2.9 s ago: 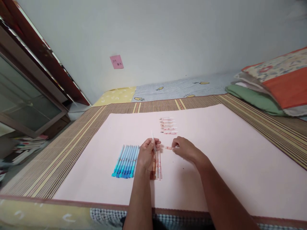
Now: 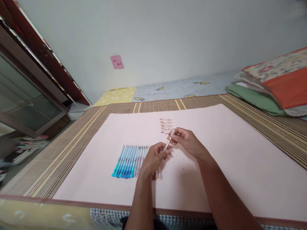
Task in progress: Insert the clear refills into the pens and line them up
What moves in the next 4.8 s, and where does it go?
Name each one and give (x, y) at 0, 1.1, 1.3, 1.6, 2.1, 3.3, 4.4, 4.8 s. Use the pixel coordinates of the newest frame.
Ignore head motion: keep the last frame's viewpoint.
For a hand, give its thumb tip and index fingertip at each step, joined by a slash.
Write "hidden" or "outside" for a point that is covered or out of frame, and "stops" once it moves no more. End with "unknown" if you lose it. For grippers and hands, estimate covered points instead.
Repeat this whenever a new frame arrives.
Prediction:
pale pink pen with refill: (166, 148) (166, 145) (165, 145) (163, 142) (163, 140) (168, 139) stops
pale patterned pen barrel: (172, 135) (169, 133) (168, 134) (167, 133) (166, 132) (175, 127) stops
left hand: (172, 149)/(172, 148) (169, 144)/(166, 146) (169, 145)/(165, 145) (167, 144)/(159, 139) (167, 143)/(158, 139) (169, 143)/(165, 147) (167, 141)/(165, 145) (165, 143)/(165, 147)
right hand: (170, 136)/(172, 138) (165, 139)/(168, 140) (166, 143)/(166, 142) (161, 142)/(166, 142) (159, 140)/(166, 141) (170, 134)/(167, 135) (170, 132)/(167, 132) (168, 130)/(167, 135)

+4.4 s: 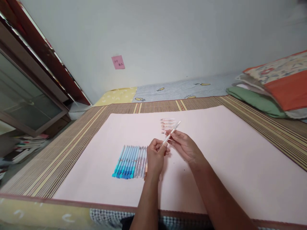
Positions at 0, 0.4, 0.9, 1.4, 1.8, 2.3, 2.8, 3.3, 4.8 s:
pale pink pen with refill: (167, 139) (167, 139) (166, 139) (160, 136) (163, 137) (166, 140) (167, 139) (162, 145) (163, 162)
pale patterned pen barrel: (175, 128) (174, 129) (173, 129) (170, 129) (176, 130) (178, 134) (179, 134) (174, 153) (164, 173)
left hand: (168, 142)/(165, 146) (166, 143)/(166, 148) (166, 143)/(166, 147) (159, 139)/(157, 140) (161, 139)/(158, 140) (165, 141)/(163, 142) (166, 140)/(163, 142) (160, 140)/(156, 144) (148, 139)/(147, 140)
right hand: (171, 133)/(168, 132) (169, 131)/(168, 136) (167, 133)/(169, 138) (169, 131)/(167, 135) (181, 125)/(174, 128) (183, 127)/(176, 128) (189, 124)/(173, 129) (165, 146)/(167, 147) (164, 163)/(158, 151)

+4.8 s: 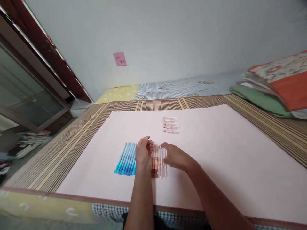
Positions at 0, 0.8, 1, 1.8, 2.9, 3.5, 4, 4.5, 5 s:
translucent pink pen front section: hidden hidden hidden hidden (170, 129) (168, 132) (168, 138) (167, 143) (175, 143)
white pen refill: hidden hidden hidden hidden (171, 131) (169, 134) (170, 140) (170, 146) (178, 145)
pink patterned pen barrel: (173, 132) (173, 132) (173, 132) (173, 132) (173, 132) (171, 135) (173, 142) (174, 150) (180, 152)
left hand: (150, 137)/(149, 137) (151, 137)/(149, 137) (151, 137)/(149, 137) (151, 137)/(150, 137) (149, 136)/(148, 137) (148, 135)/(147, 136) (149, 136)/(149, 136) (151, 136)/(150, 136) (158, 136)/(157, 138)
right hand: (166, 160)/(159, 149) (164, 153)/(164, 144) (164, 153)/(163, 145) (165, 155)/(162, 146) (181, 133)/(178, 130) (172, 136)/(171, 134) (175, 142)/(173, 142) (174, 146)/(171, 146) (182, 144)/(176, 145)

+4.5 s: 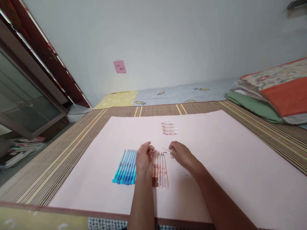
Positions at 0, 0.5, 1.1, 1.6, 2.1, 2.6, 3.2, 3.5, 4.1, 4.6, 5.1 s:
translucent pink pen front section: (167, 149) (175, 149) (173, 145) (171, 145) (172, 145) (173, 148) (172, 147) (170, 147) (172, 146) (168, 145) (163, 143)
white pen refill: (170, 153) (178, 152) stops
pink patterned pen barrel: (174, 157) (189, 158) stops
left hand: (151, 142)/(150, 143) (158, 143)/(157, 144) (175, 148)/(169, 145) (173, 146)/(169, 144) (172, 146)/(168, 144) (175, 149)/(178, 149) (176, 147)/(174, 151) (170, 144)/(171, 147) (173, 146)/(175, 146) (169, 146)/(165, 144) (164, 143)/(160, 144)
right hand: (174, 153)/(171, 152) (181, 150)/(176, 152) (177, 144)/(176, 142) (175, 143)/(175, 147) (181, 131)/(171, 137) (180, 134)/(166, 135) (181, 134)/(165, 136) (182, 134)/(167, 135) (182, 134)/(166, 135) (176, 136)/(173, 140) (176, 138)/(174, 140)

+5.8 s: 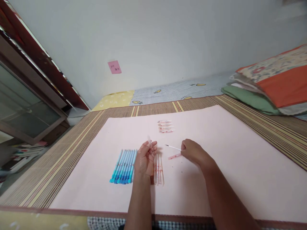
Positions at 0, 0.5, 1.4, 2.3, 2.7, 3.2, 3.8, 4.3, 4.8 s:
translucent pink pen front section: (150, 143) (158, 145) (161, 145) (169, 152) (166, 153) (166, 155) (157, 155) (154, 153) (158, 150)
white pen refill: (175, 148) (176, 133) (178, 132) (178, 138) (171, 143) (168, 147) (157, 143) (155, 142) (160, 142)
pink patterned pen barrel: (175, 156) (175, 156) (175, 156) (175, 156) (175, 156) (175, 156) (172, 157) (169, 156) (174, 136)
left hand: (151, 143)/(150, 142) (160, 145)/(158, 145) (163, 146)/(161, 146) (170, 151)/(171, 152) (167, 149)/(171, 152) (169, 152)/(169, 150) (160, 146)/(160, 144) (157, 145)/(156, 144) (162, 145)/(162, 146)
right hand: (187, 154)/(185, 152) (186, 127)/(185, 128) (186, 125)/(185, 127) (182, 126)/(182, 128) (174, 131)/(173, 134) (166, 136)/(170, 142) (177, 158)/(176, 157) (174, 158)/(174, 156) (175, 137)/(175, 137)

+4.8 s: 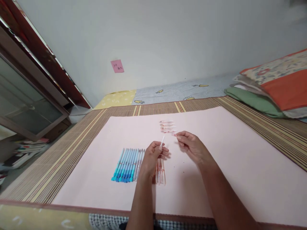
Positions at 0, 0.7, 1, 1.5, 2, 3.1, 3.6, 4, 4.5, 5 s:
translucent pink pen front section: (160, 149) (161, 150) (166, 150) (167, 150) (168, 153) (165, 148) stops
white pen refill: (162, 141) (167, 146) (169, 146) (170, 147) hidden hidden hidden hidden hidden hidden
pink patterned pen barrel: (177, 135) (181, 139) (177, 137) (178, 138) (178, 138) (173, 134) (172, 135) (169, 132) (170, 134) (170, 135)
left hand: (164, 145)/(164, 146) (167, 149)/(168, 148) (169, 148)/(169, 147) (170, 149)/(170, 150) (169, 147)/(173, 153) (170, 146)/(167, 145) (171, 146)/(165, 145) (170, 145)/(163, 142) (171, 146)/(160, 135) (172, 147)/(160, 134)
right hand: (177, 136)/(177, 137) (176, 140)/(176, 139) (173, 139)/(172, 140) (173, 140)/(173, 141) (174, 140)/(173, 141) (165, 138)/(171, 141) (167, 142)/(170, 144) (166, 140)/(165, 142) (163, 141)/(165, 142) (163, 142)/(168, 145)

